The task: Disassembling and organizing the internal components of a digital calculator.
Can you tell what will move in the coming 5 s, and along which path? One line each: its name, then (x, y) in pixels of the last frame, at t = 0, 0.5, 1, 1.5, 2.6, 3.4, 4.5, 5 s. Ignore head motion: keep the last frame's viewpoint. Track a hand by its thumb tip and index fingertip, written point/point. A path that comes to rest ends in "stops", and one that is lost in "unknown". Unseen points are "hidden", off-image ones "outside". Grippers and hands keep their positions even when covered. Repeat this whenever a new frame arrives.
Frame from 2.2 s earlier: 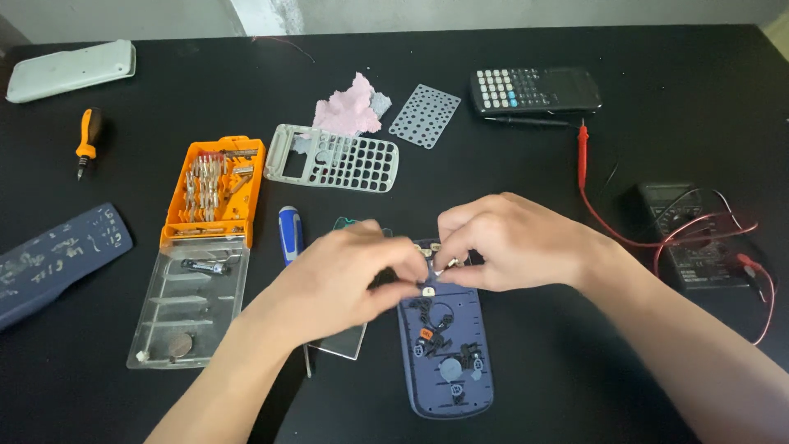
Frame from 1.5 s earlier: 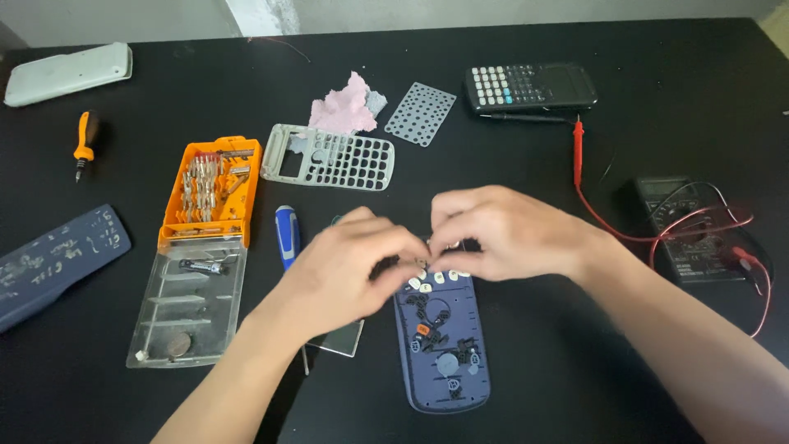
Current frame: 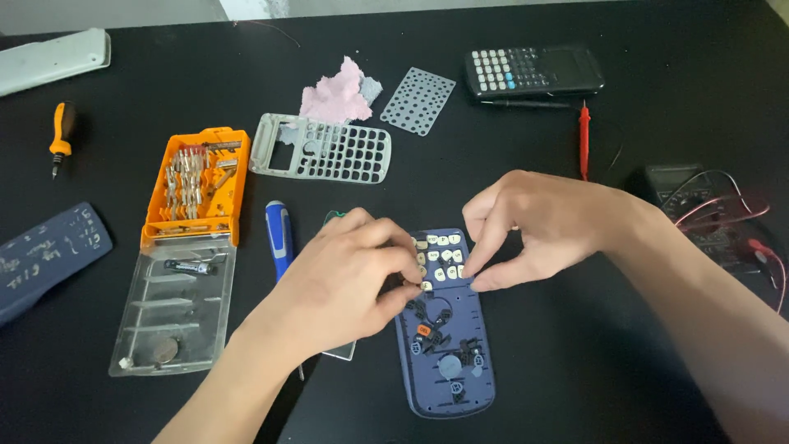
left hand: (408, 296)/(409, 290) (418, 281)/(421, 274) (405, 271)/(430, 247) (399, 281)/(401, 262) (396, 282)/(405, 272) (404, 279)/(411, 272) (409, 289)/(400, 281) (383, 258)/(395, 256)
right hand: (483, 287)/(477, 280) (473, 281)/(455, 275) (473, 278)/(454, 271) (473, 284)/(449, 275) (475, 274)/(450, 270) (476, 268)/(443, 262) (470, 257)/(441, 245) (461, 269)/(429, 260)

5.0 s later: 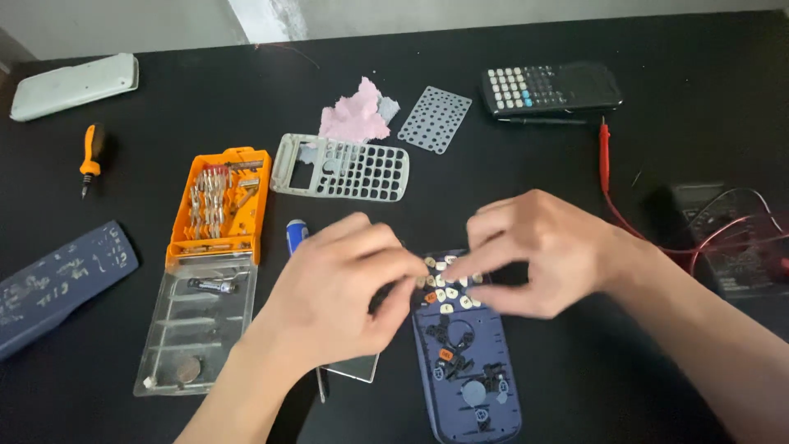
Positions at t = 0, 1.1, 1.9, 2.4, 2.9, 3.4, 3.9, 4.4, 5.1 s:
small white calculator keys: (451, 285) (430, 281) (455, 279) (447, 280) (444, 282) (448, 282) stops
left hand: (404, 282)/(416, 281) (392, 313)/(412, 307) (396, 301)/(422, 288) (398, 288)/(421, 277) (397, 284)/(416, 276) (399, 294)/(413, 281) (400, 296)/(416, 283) (405, 297)/(414, 281) (426, 334)/(431, 324)
right hand: (482, 293)/(450, 283) (462, 334)/(433, 315) (477, 253)/(460, 229) (481, 300)/(459, 288) (480, 302)/(458, 289) (495, 296)/(467, 285) (494, 304)/(462, 292) (496, 307)/(459, 284) (484, 341)/(467, 329)

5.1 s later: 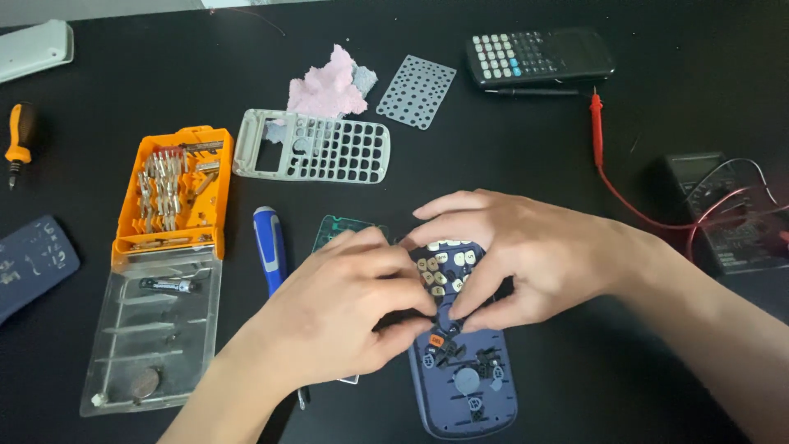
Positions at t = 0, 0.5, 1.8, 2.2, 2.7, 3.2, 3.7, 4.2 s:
small black calculator key: hidden hidden hidden (472, 324) (469, 313) (474, 311) (473, 313) (469, 307)
left hand: (417, 327)/(422, 316) (413, 315)/(425, 302) (421, 325)/(432, 307) (414, 314)/(419, 314) (405, 300)/(410, 298) (408, 312)/(416, 303) (407, 325)/(422, 313) (440, 331)/(454, 330)
right hand: (479, 331)/(460, 320) (482, 330)/(459, 319) (505, 353)/(485, 331) (493, 331)/(482, 323) (490, 322)/(486, 312) (494, 323)/(485, 312) (499, 322)/(492, 323) (490, 315)/(486, 313)

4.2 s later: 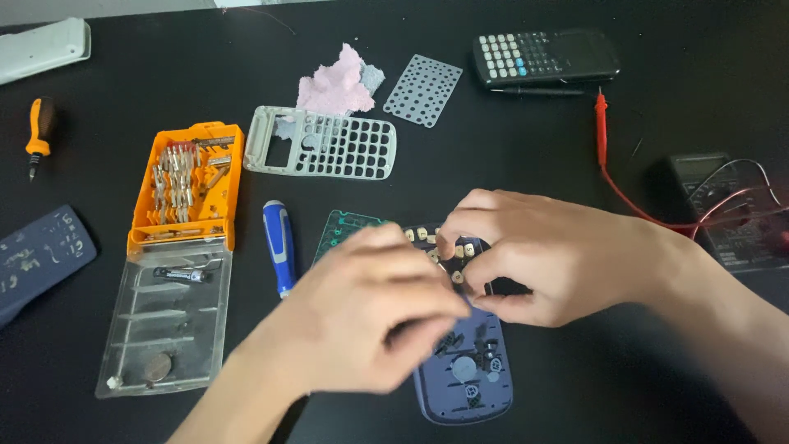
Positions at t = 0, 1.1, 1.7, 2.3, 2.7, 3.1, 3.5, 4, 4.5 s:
small white calculator keys: (446, 253) (443, 245) (449, 257) (452, 248) (453, 269) (443, 245) (442, 240) (445, 246) (448, 266)
left hand: (442, 320)/(456, 319) (463, 337)/(470, 314) (425, 276)/(434, 272) (444, 283)/(450, 273) (429, 262)/(437, 262) (445, 306)/(456, 292) (467, 310)/(472, 311) (437, 297)/(466, 297) (426, 284)/(452, 279)
right hand: (491, 307)/(488, 305) (493, 316)/(488, 296) (490, 301)/(486, 300) (493, 301)/(496, 305) (485, 301)/(480, 274) (483, 303)/(467, 264) (499, 295)/(480, 267) (490, 307)/(472, 278) (478, 302)/(470, 281)

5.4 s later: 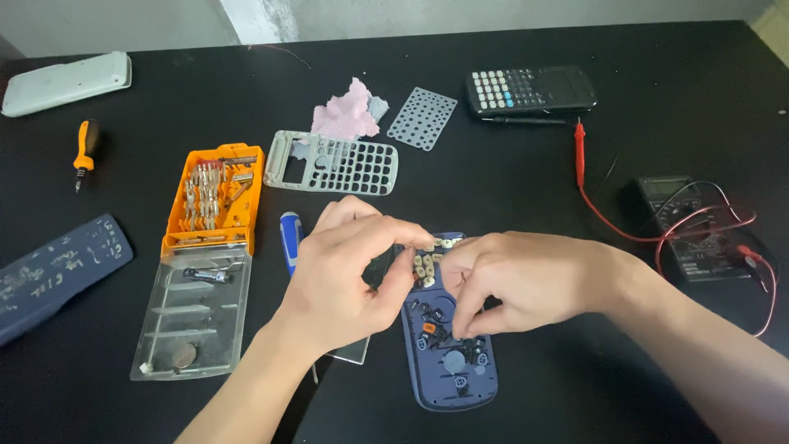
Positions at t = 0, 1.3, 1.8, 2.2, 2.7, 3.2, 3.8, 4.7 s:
small white calculator keys: (430, 263) (430, 263) (438, 265) (439, 264) (439, 266) (440, 264) (453, 262) (435, 265)
left hand: (404, 262)/(426, 247) (403, 264)/(424, 249) (403, 274)/(425, 253) (410, 299)/(412, 290) (413, 294)/(419, 280) (413, 287)/(421, 284) (447, 297)/(448, 286) (401, 279)/(407, 283)
right hand: (479, 335)/(463, 339) (482, 327)/(474, 326) (475, 287)/(468, 281) (480, 286)/(463, 278) (475, 280)/(467, 280) (469, 277)/(466, 276) (471, 278)/(474, 278) (465, 278)/(459, 275)

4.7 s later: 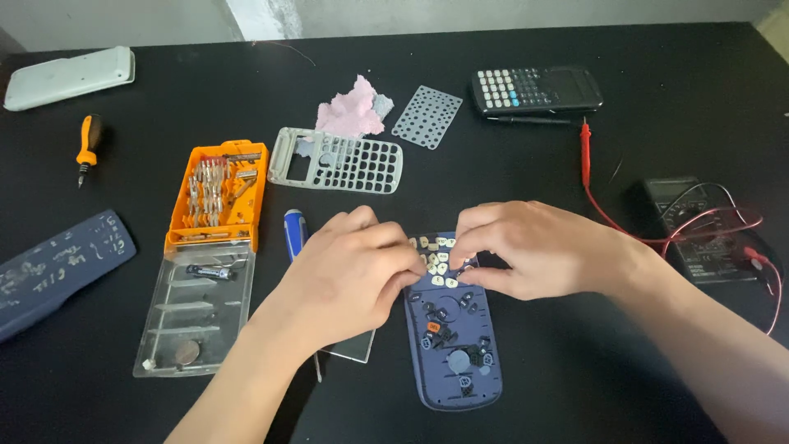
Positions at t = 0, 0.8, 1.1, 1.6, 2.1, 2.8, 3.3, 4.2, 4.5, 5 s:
small white calculator keys: (440, 261) (440, 261) (441, 247) (453, 252) (446, 258) stops
left hand: (406, 274)/(412, 279) (422, 288)/(417, 290) (448, 296)/(442, 288) (459, 295)/(460, 285) (418, 255)/(427, 252) (426, 297)/(439, 293) (419, 298)/(426, 293) (413, 284)/(428, 269) (407, 284)/(425, 266) (418, 282)/(426, 270)
right hand: (469, 274)/(463, 272) (466, 274)/(466, 274) (469, 262)/(465, 259) (470, 253)/(466, 251) (483, 274)/(490, 274) (489, 292)/(473, 293) (484, 298)/(471, 292) (486, 295)/(475, 290) stops

